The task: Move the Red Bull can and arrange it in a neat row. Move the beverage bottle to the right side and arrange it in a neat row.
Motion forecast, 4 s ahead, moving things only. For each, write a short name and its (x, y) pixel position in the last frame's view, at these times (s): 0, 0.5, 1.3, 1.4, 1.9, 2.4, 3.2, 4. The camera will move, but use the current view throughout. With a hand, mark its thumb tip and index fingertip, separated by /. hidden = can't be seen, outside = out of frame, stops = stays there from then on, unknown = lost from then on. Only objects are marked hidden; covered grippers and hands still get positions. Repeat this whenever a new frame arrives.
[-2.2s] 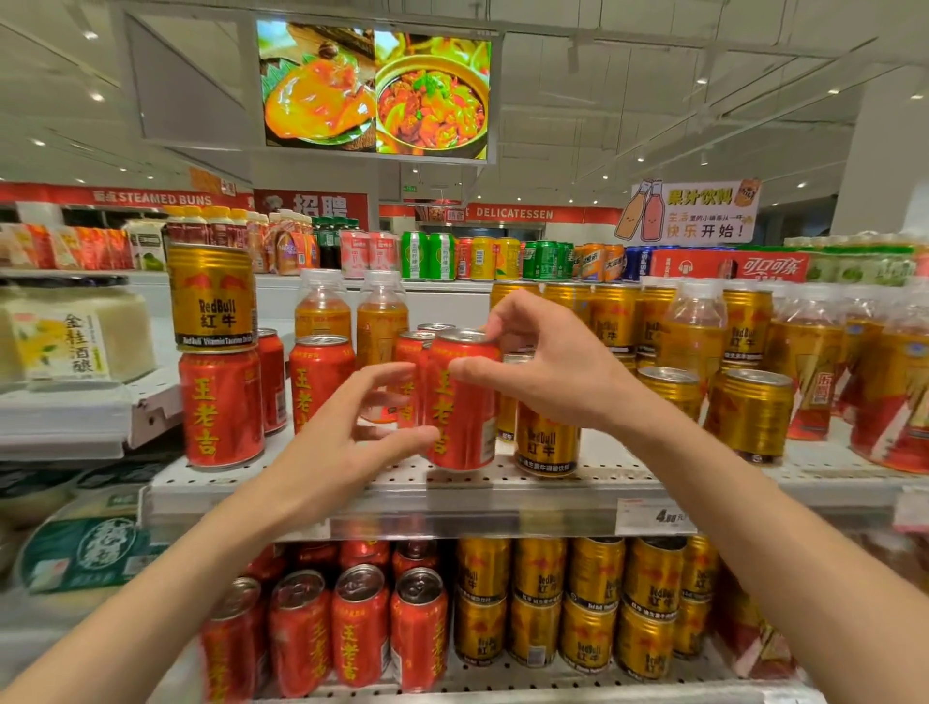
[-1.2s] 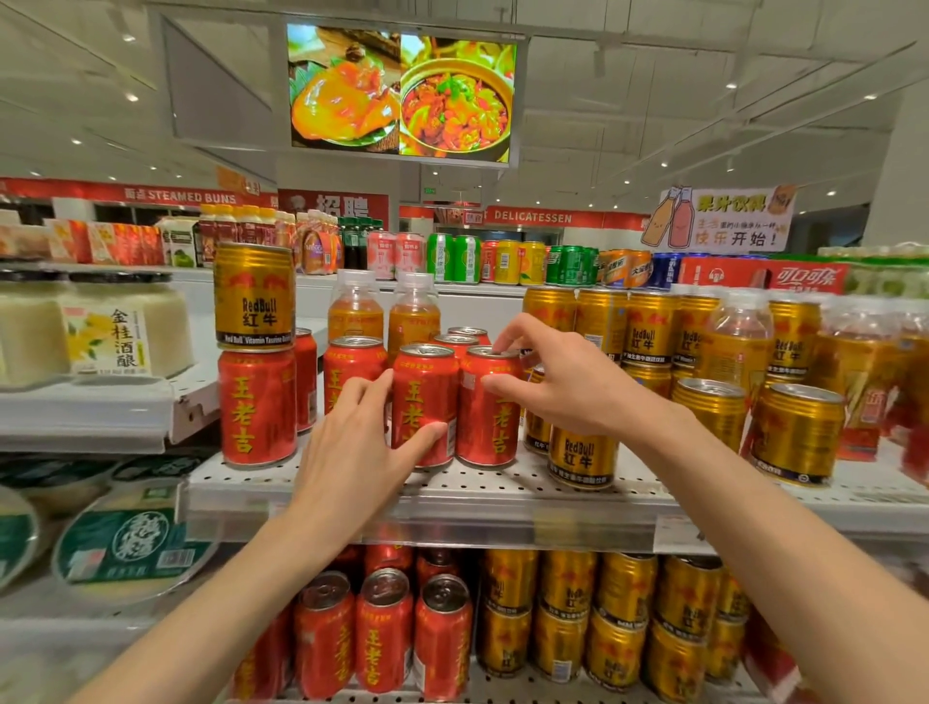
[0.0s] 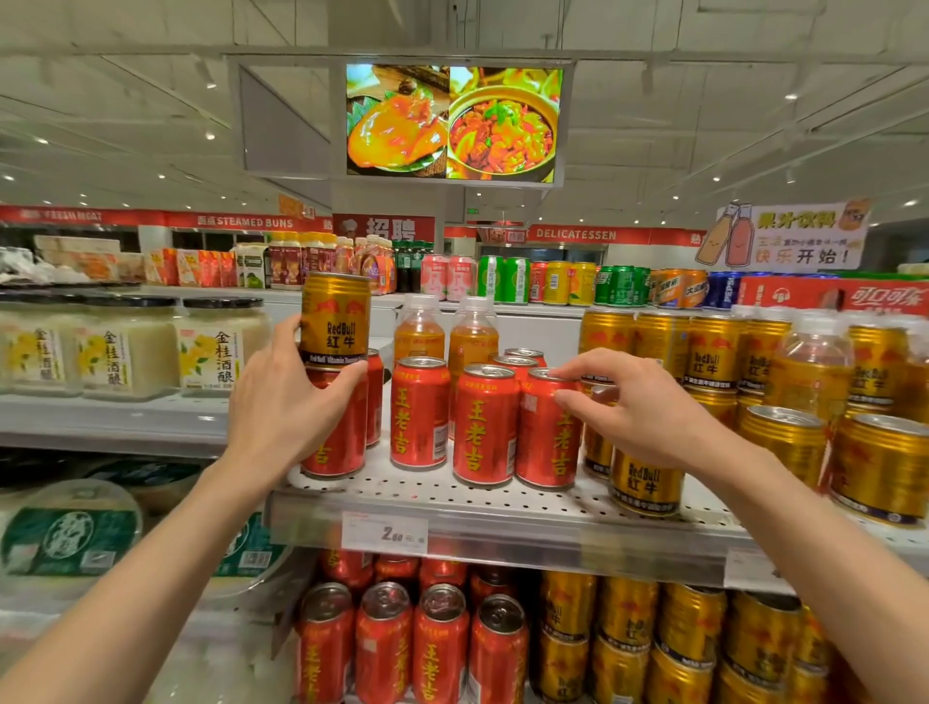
gold Red Bull can: (335, 319) (481, 317) (707, 368) (699, 389) (701, 440) hidden hidden hidden
left hand: (368, 355)/(313, 316) (498, 374)/(460, 298) (572, 414)/(560, 376) (572, 416)/(559, 376) (572, 414)/(559, 378) (572, 415)/(556, 378) (441, 383)/(433, 357) (437, 381)/(434, 356)
right hand: (554, 390)/(547, 370) (582, 321)/(577, 297) (687, 359)/(716, 325) (674, 382)/(702, 350) (688, 417)/(695, 402) (637, 448)/(635, 400) (538, 378)/(544, 372) (449, 345)/(484, 323)

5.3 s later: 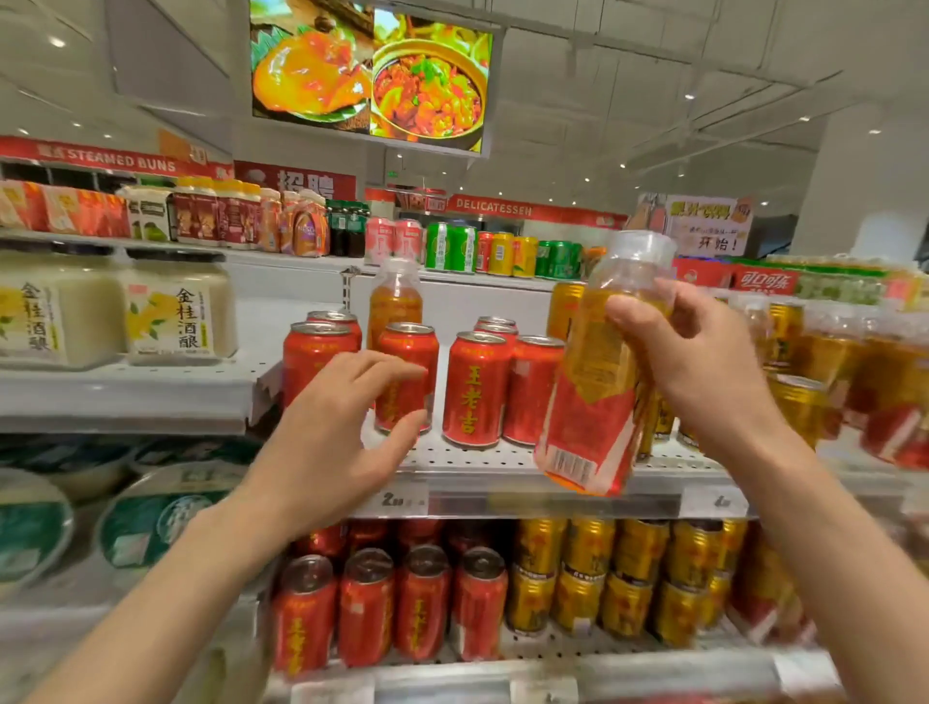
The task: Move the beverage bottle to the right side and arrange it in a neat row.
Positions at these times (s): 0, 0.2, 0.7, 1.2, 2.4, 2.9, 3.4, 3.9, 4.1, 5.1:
amber energy drink bottle with clear cap: (607, 366) (604, 523) (725, 679) (891, 669) outside outside outside stops
left hand: (425, 414)/(425, 375) (420, 540)/(422, 495) (559, 664)/(551, 627) (763, 620)/(742, 591) outside outside/(891, 366) outside/(888, 367) outside/(883, 364) outside/(883, 364) outside/(900, 502)
right hand: (616, 294)/(611, 289) (609, 481)/(614, 446) (713, 661)/(738, 594) (888, 647)/(894, 582) outside outside outside outside outside outside

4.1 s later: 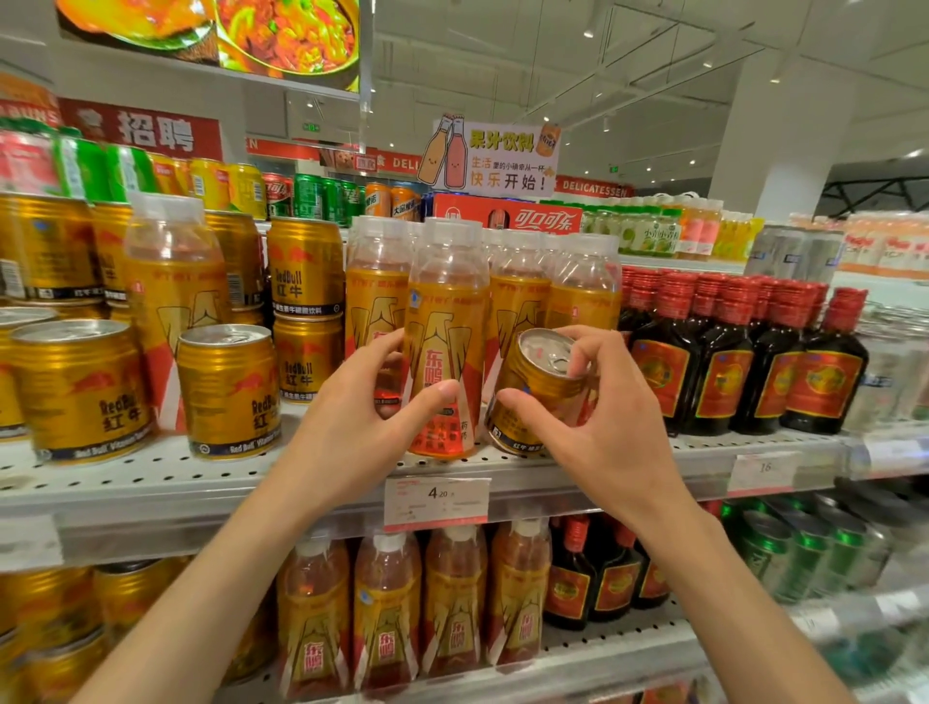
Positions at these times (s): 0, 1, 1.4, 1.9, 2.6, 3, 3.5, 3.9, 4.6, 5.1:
gold Red Bull can: (539, 392) (491, 574) (299, 645) (69, 430) (127, 413) (136, 413) (142, 412) (172, 393) stops
amber energy drink bottle with clear cap: (177, 308) (177, 308) (177, 308) (177, 308) (185, 286) (206, 290) (92, 198) outside outside (50, 444)
left hand: (457, 381)/(407, 312) (266, 590)/(263, 536) outside outside (127, 231)/(127, 183) (178, 229)/(186, 235) outside/(34, 95) outside outside outside
right hand: (507, 392)/(567, 369) (489, 564)/(542, 543) (273, 629)/(334, 635) outside/(92, 382) (37, 402)/(131, 346) (75, 424)/(142, 350) (90, 432)/(143, 343) (141, 416)/(162, 336) outside outside/(81, 420)

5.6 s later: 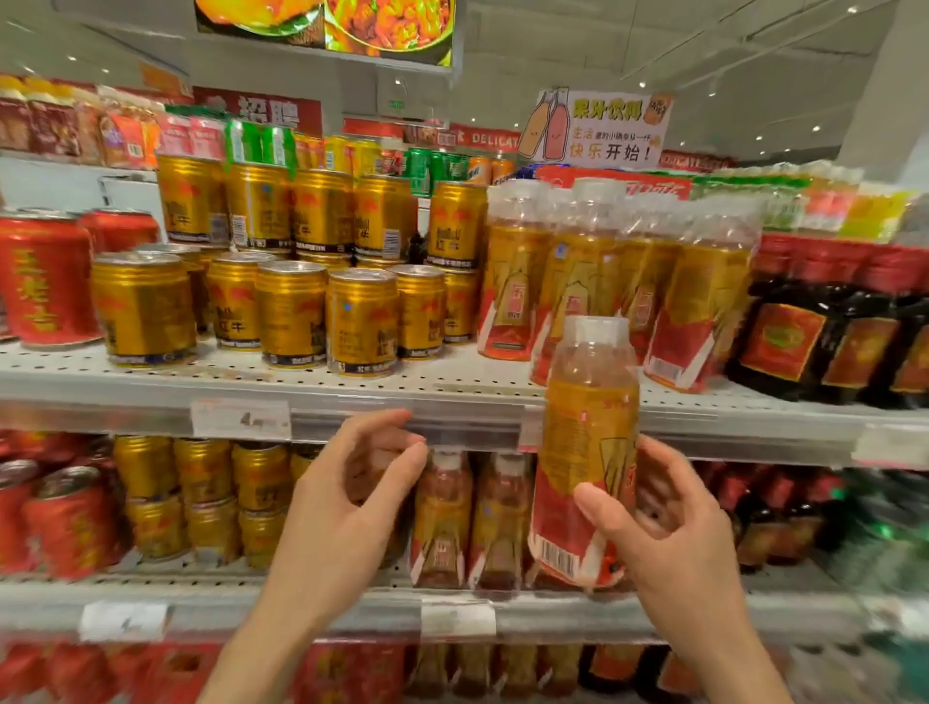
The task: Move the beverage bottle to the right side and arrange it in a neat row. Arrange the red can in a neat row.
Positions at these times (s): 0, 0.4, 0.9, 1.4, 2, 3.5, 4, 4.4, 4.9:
amber energy drink bottle with clear cap: (586, 451) (755, 433) (664, 302) (662, 302) (668, 302) hidden hidden hidden hidden
left hand: (420, 451)/(415, 419) (538, 429)/(537, 396) (550, 352)/(540, 318) (571, 348)/(547, 310) (558, 350)/(554, 318) (88, 483)/(101, 455) outside outside outside
right hand: (583, 509)/(614, 439) (744, 482)/(766, 424) (657, 335)/(681, 303) (644, 357)/(697, 302) (688, 372)/(711, 337) (227, 477)/(217, 460) (0, 246)/(31, 225) (62, 269)/(78, 236) outside/(11, 174)

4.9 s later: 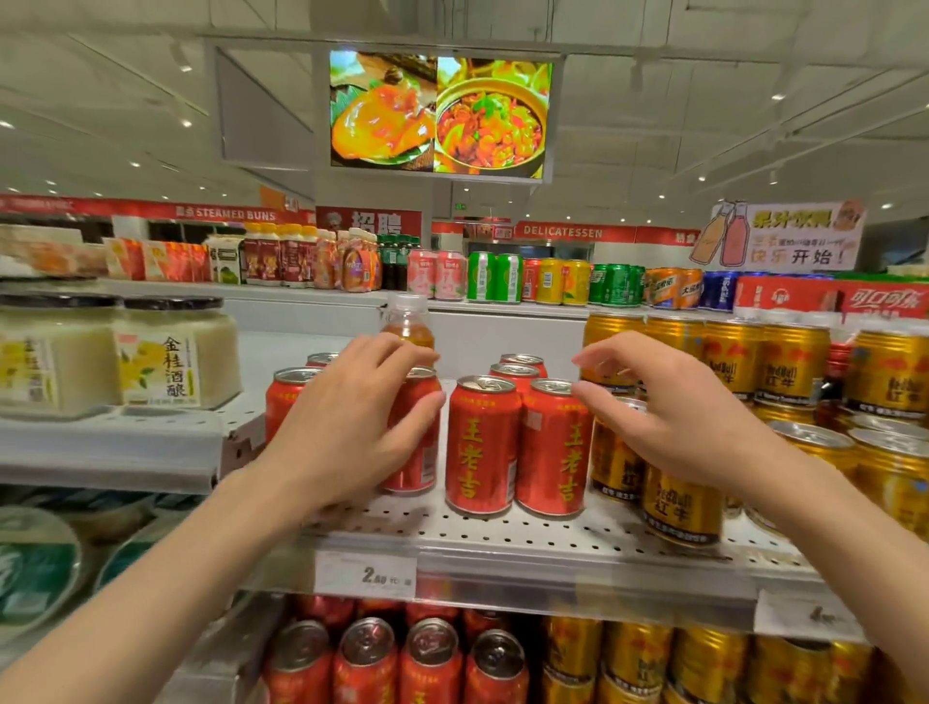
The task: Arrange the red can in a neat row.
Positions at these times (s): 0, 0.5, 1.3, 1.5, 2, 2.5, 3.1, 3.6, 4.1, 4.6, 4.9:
amber energy drink bottle with clear cap: (408, 337) (410, 343) (390, 222) (399, 228) (462, 309) (551, 473) (707, 662) outside outside outside outside
left hand: (442, 396)/(436, 356) (440, 324)/(402, 310) (381, 152)/(355, 166) (374, 133)/(375, 168) (437, 202)/(446, 232) (398, 460)/(407, 427) (500, 658)/(491, 624) outside/(750, 667) (886, 680)/(860, 632) outside outside/(899, 445)
right hand: (574, 386)/(569, 354) (528, 382)/(528, 389) (527, 374)/(526, 390) (547, 311)/(533, 313) (436, 355)/(464, 271) (509, 522)/(550, 430) outside/(715, 614) outside outside outside outside

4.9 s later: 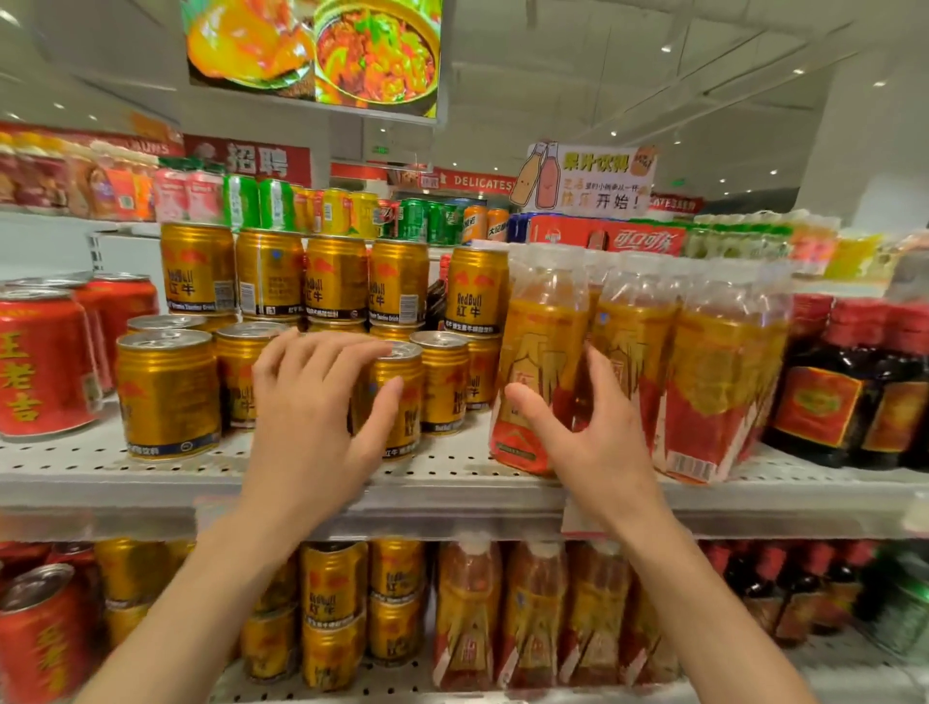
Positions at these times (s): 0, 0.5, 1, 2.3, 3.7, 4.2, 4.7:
left hand: (394, 380)/(383, 350) (391, 382)/(388, 350) (388, 387)/(381, 344) (39, 641)/(55, 606) outside outside outside
right hand: (510, 387)/(564, 336) (499, 399)/(595, 307) (504, 405)/(587, 325) (264, 629)/(254, 619) outside outside outside

